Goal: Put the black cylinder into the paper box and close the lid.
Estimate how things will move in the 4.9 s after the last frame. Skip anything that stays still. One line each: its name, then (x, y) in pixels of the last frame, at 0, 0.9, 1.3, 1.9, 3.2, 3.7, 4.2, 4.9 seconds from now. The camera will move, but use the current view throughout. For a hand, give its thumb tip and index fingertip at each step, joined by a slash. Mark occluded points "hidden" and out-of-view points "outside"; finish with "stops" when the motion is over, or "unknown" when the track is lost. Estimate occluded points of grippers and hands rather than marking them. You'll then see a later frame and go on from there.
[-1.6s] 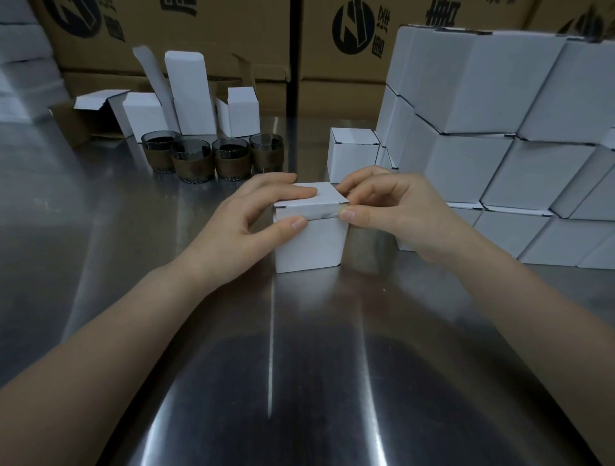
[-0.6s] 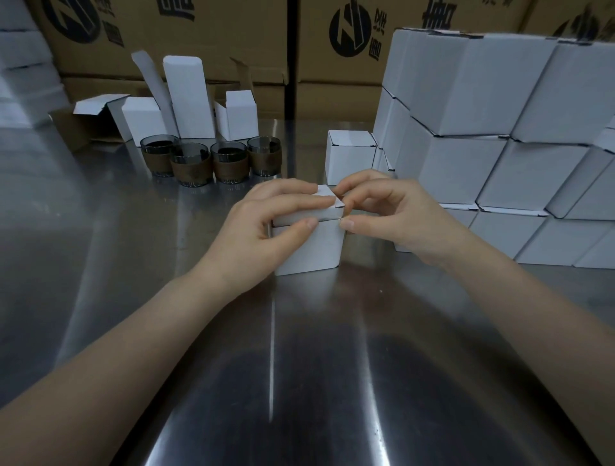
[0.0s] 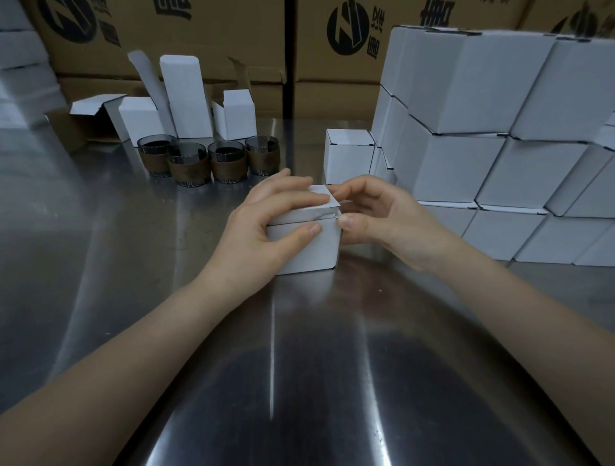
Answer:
small white paper box: (305, 232) (305, 232) (304, 231) (306, 232) (303, 230) (302, 229) (304, 228) (320, 199)
left hand: (316, 226)/(322, 196) (300, 216)/(313, 200) (302, 211)/(315, 200) (304, 215)/(312, 211) (305, 227)/(316, 207) (305, 227)/(314, 213) (307, 228)/(315, 215) (317, 204)/(323, 180)
right hand: (336, 222)/(332, 203) (336, 221)/(337, 207) (332, 220)/(330, 219) (332, 224)/(335, 221) (330, 203)/(325, 203) (322, 210)/(312, 191) (320, 210)/(311, 189) (357, 195)/(337, 191)

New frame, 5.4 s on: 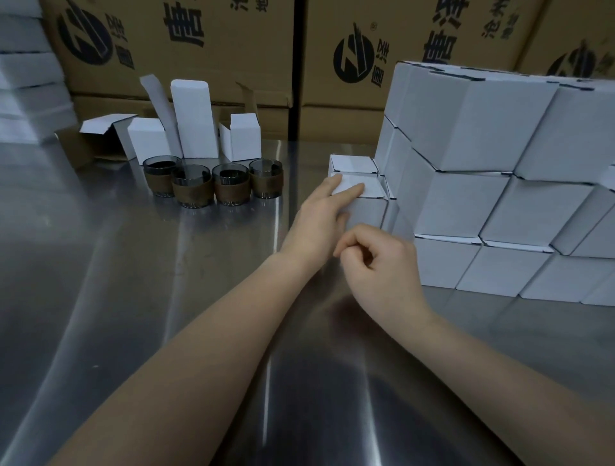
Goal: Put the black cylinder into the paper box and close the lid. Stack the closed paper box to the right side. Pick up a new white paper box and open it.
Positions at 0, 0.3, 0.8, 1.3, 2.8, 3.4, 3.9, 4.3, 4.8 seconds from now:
small white paper box: (359, 206) (359, 203) (361, 189) stops
small white paper box: (151, 139) (151, 139) (152, 136) (154, 134) (167, 59) (318, 208) (314, 234) (309, 232) (303, 230)
left hand: (339, 209)/(355, 182) (341, 207)/(358, 174) (180, 139)/(187, 124) (159, 148)/(140, 126) (183, 69)/(180, 65) (338, 190)/(323, 194) (294, 200)/(305, 192) (279, 189)/(296, 179) (258, 194)/(274, 187)
right hand: (354, 246)/(342, 254) (348, 252)/(334, 264) (339, 259)/(323, 267) (336, 263)/(320, 263) (333, 258)/(319, 251) (316, 242)/(334, 185) (331, 230)/(316, 197) (338, 228)/(337, 194) (331, 235)/(350, 204)

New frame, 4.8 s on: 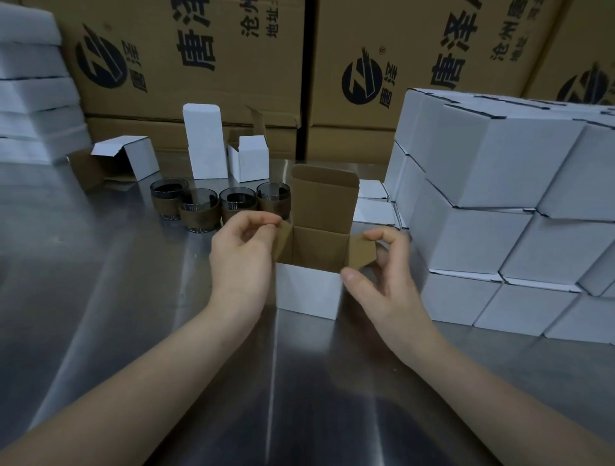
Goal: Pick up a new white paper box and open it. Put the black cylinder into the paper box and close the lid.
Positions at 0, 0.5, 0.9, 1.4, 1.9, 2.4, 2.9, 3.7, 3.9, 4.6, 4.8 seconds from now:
small white paper box: (313, 270) (314, 266) (315, 265) (314, 268) (312, 284) (310, 283) (299, 285) (297, 286) (296, 287) (308, 279) (314, 275)
dark glass cup with brown sleeve: (237, 203) (237, 203) (240, 208) (245, 180) (330, 215) (325, 249) (304, 268) (316, 273) (316, 273) (311, 264) (311, 264)
left hand: (266, 225)/(282, 218) (245, 208)/(243, 182) (252, 205)/(233, 183) (250, 162)/(237, 148) (359, 221)/(337, 175) (346, 264)/(328, 232) (331, 276)/(315, 247) (328, 266)/(309, 267) (321, 257)/(304, 265) (263, 248)/(263, 231) (282, 266)/(282, 236)
right hand: (341, 273)/(362, 239) (321, 278)/(359, 230) (324, 280)/(359, 227) (323, 281)/(357, 230) (324, 292)/(353, 234) (322, 288)/(351, 233) (316, 298)/(342, 233) (315, 300)/(341, 233) (313, 301)/(341, 232) (324, 290)/(350, 225) (330, 280)/(346, 219)

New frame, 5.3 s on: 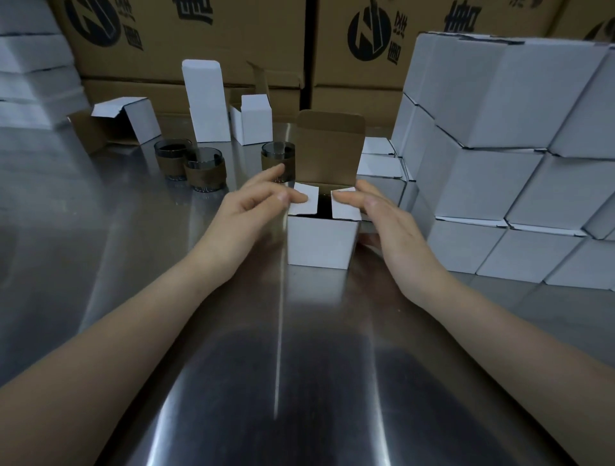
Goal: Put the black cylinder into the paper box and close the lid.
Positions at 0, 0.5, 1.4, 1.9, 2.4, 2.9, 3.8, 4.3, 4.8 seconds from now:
small white paper box: (323, 226) (322, 229) (322, 230) (325, 232) (325, 232) (325, 232) (332, 223) (360, 217) (374, 202)
left hand: (289, 194)/(310, 200) (296, 206)/(299, 153) (318, 231)/(308, 206) (324, 210)/(318, 193) (323, 204)/(320, 192) (311, 197)/(316, 205) (322, 205)/(305, 175) (353, 196)/(345, 184) (363, 187)/(366, 178)
right hand: (359, 195)/(327, 192) (354, 204)/(361, 177) (329, 239)/(328, 199) (343, 208)/(333, 186) (342, 205)/(331, 191) (347, 200)/(333, 199) (354, 209)/(331, 202) (387, 210)/(369, 204) (387, 213)/(382, 205)

